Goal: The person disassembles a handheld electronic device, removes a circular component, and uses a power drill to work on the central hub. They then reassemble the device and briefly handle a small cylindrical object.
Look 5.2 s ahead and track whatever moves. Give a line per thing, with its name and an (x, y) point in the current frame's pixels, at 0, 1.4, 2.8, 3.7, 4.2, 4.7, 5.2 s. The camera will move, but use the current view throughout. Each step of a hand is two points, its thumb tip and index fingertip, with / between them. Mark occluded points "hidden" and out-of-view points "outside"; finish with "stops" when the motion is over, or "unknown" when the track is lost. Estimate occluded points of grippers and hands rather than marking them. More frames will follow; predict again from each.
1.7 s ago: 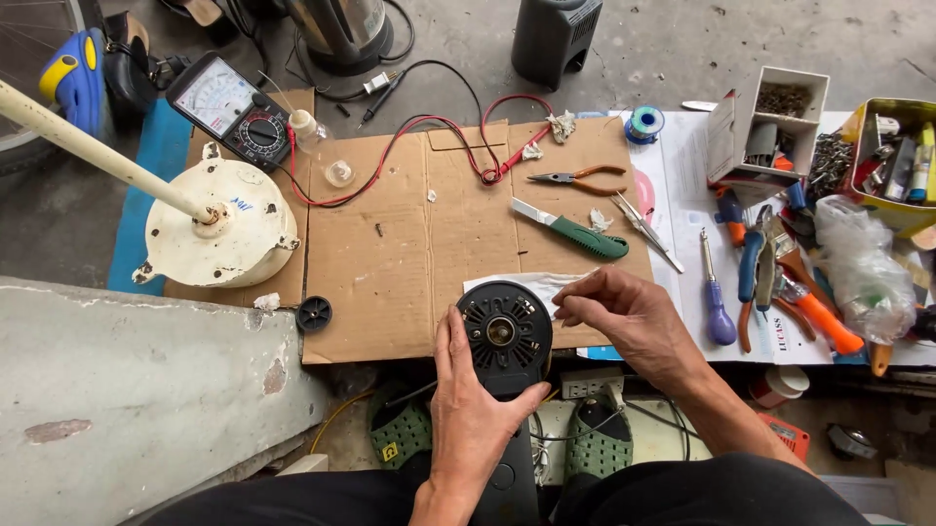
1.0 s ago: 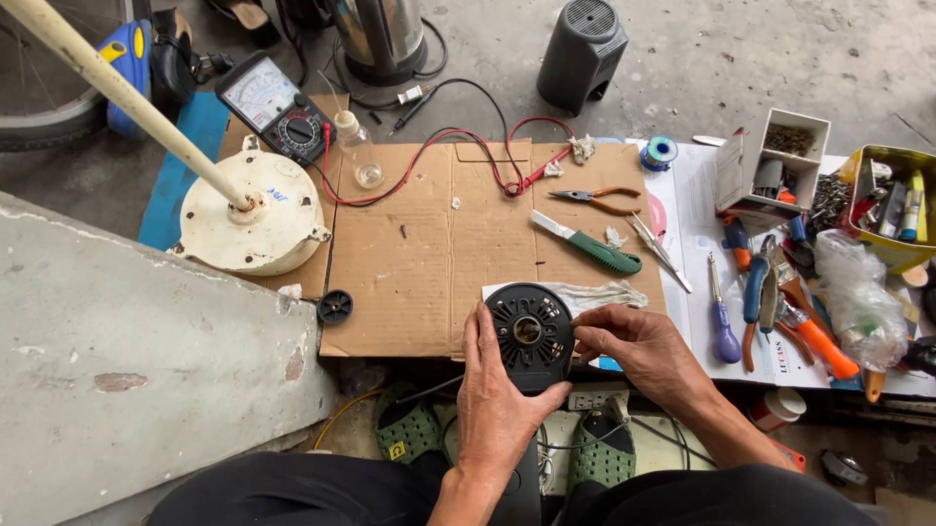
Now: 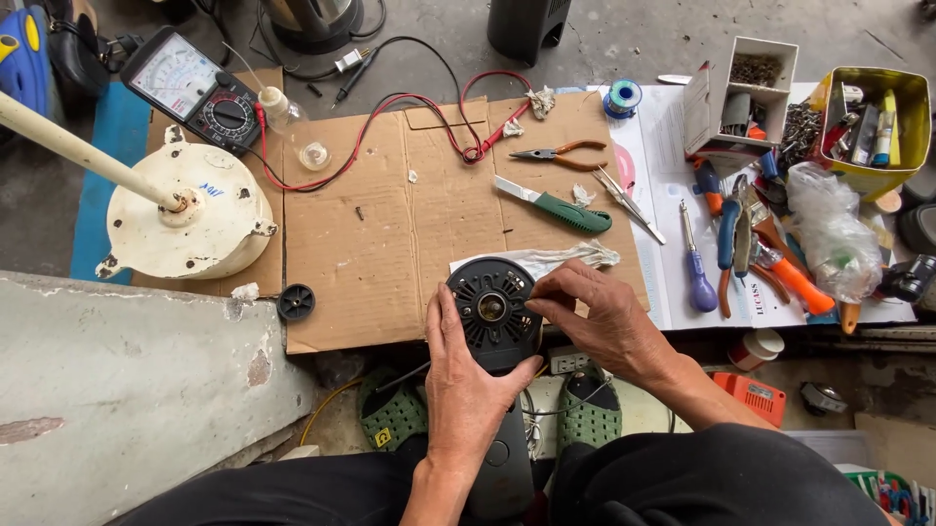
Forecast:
thin white cotton swab: (526, 304) hidden (548, 313) (548, 315) (548, 315) hidden hidden
right hand: (532, 310)/(534, 301) (516, 305)/(517, 302) stops

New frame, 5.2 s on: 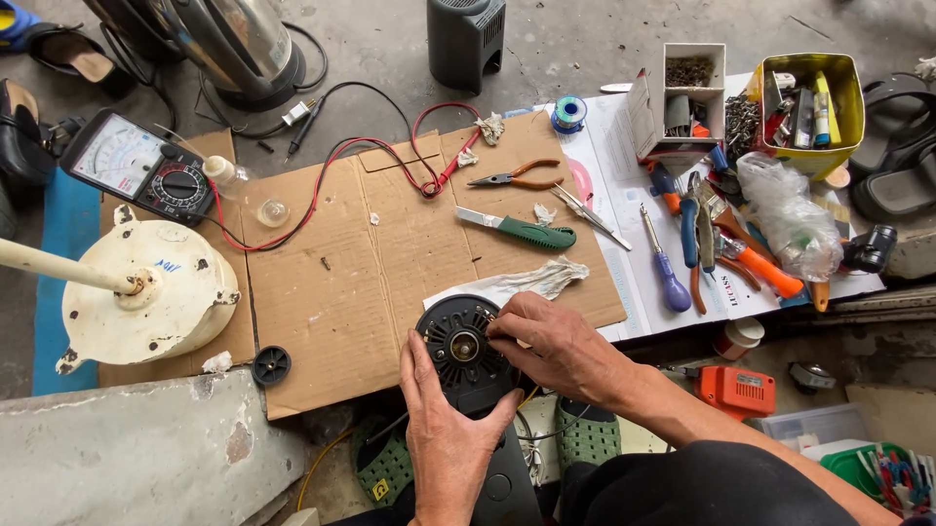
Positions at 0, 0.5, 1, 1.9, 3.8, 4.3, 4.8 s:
yellow and black cordless drill: hidden hidden hidden hidden hidden (902, 447) (597, 364)
right hand: (494, 345)/(489, 336) (491, 340)/(488, 331) (604, 309)/(604, 276) (568, 281)/(571, 280) unknown

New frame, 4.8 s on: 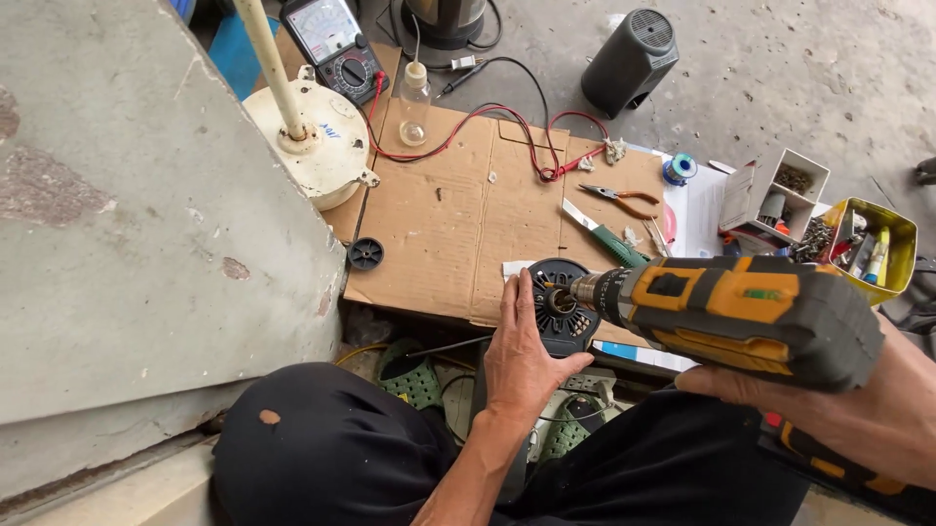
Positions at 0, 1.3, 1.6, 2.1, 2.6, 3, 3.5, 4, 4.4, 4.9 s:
yellow and black cordless drill: (739, 319) (678, 310) (678, 311) (685, 318) (684, 313) (686, 298) (663, 287) (630, 301) (615, 299) (620, 283)
right hand: (684, 380)/(669, 317) (642, 369)/(627, 316) (641, 373)/(627, 322) (652, 377)/(642, 337) (644, 369)/(630, 321) (641, 357)/(637, 322) (627, 358)/(603, 299) (636, 370)/(638, 331) (627, 360)/(592, 269) (639, 332)/(607, 282)

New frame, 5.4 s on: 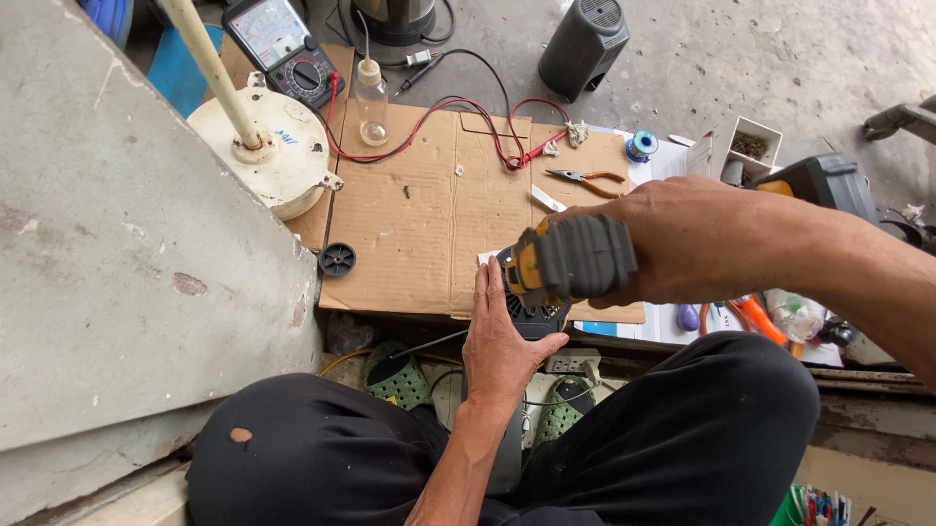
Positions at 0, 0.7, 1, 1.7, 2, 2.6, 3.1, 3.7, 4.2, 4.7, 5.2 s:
black round fan motor housing: (522, 300) (534, 291) stops
yellow and black cordless drill: (573, 260) (767, 316) (729, 300) (705, 293) (715, 295) (723, 295) (757, 334) (741, 334) (736, 332) (728, 328) (758, 305)
left hand: (566, 336)/(491, 257) (565, 339)/(491, 259) (565, 337)/(491, 257) (565, 337)/(491, 257) (564, 338)/(492, 257) (567, 338)/(493, 259) (548, 316)/(524, 294) (537, 311)/(532, 304) (536, 311)/(534, 304) (537, 313)/(535, 304) (538, 316)/(527, 291)
right hand: (599, 302)/(563, 258) (706, 360)/(693, 315) (682, 347)/(670, 316) (664, 339)/(666, 326) (667, 339)/(656, 298) (675, 341)/(667, 300) (698, 376)/(688, 356) (684, 373)/(678, 365) (680, 371)/(668, 362) (672, 366)/(660, 354) (696, 345)/(683, 319)

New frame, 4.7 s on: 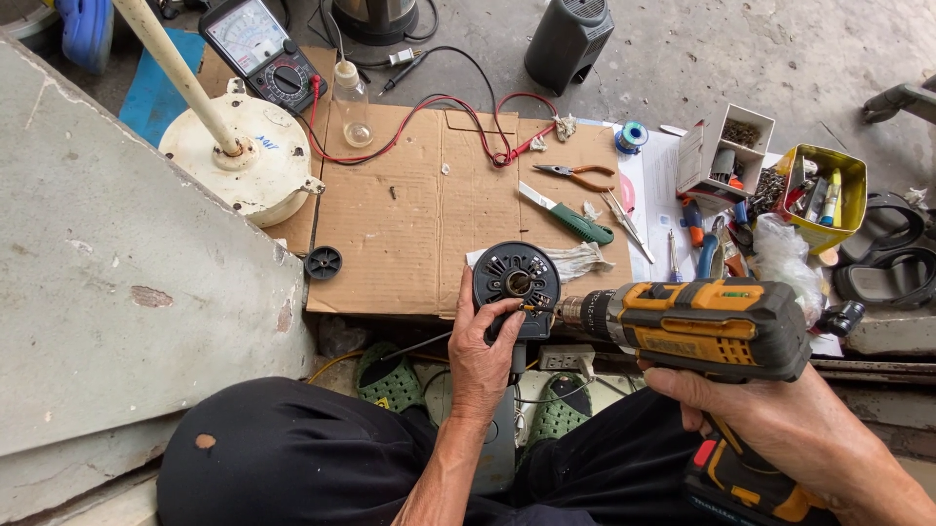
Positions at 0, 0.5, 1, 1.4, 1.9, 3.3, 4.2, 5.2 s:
yellow and black cordless drill: (705, 329) (734, 306) (710, 294) (705, 291) (703, 293) (663, 254) stops
left hand: (521, 316)/(519, 307) (521, 319)/(509, 295) (553, 337)/(473, 270) stops
right hand: (649, 369)/(639, 356) (672, 348)/(660, 320) (655, 338)/(645, 312) (651, 336)/(642, 318) (651, 338)/(643, 319) (637, 323)/(614, 276) (647, 318)/(621, 281) (666, 322)/(627, 272)

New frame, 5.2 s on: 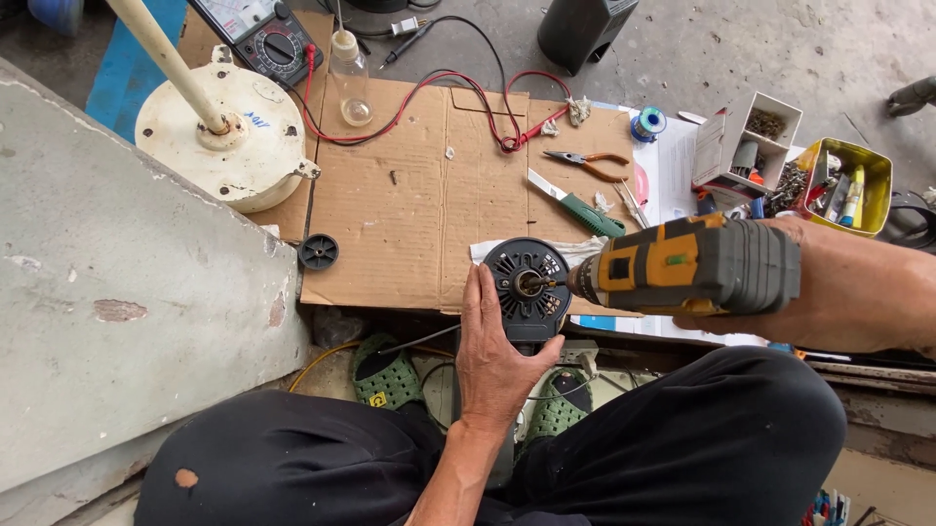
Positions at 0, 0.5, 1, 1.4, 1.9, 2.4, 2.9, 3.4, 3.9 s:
yellow and black cordless drill: (692, 266) (675, 282) (710, 283) (794, 243) (662, 271) (650, 269) (633, 290) (635, 299) (616, 275)
right hand: (694, 336)/(652, 277) (709, 327)/(640, 238) (728, 336)/(690, 266) (722, 341)/(725, 334) (619, 349)/(602, 296) (614, 340)/(604, 309) (618, 355)/(600, 300) (664, 340)/(612, 325) (646, 328)/(614, 288)

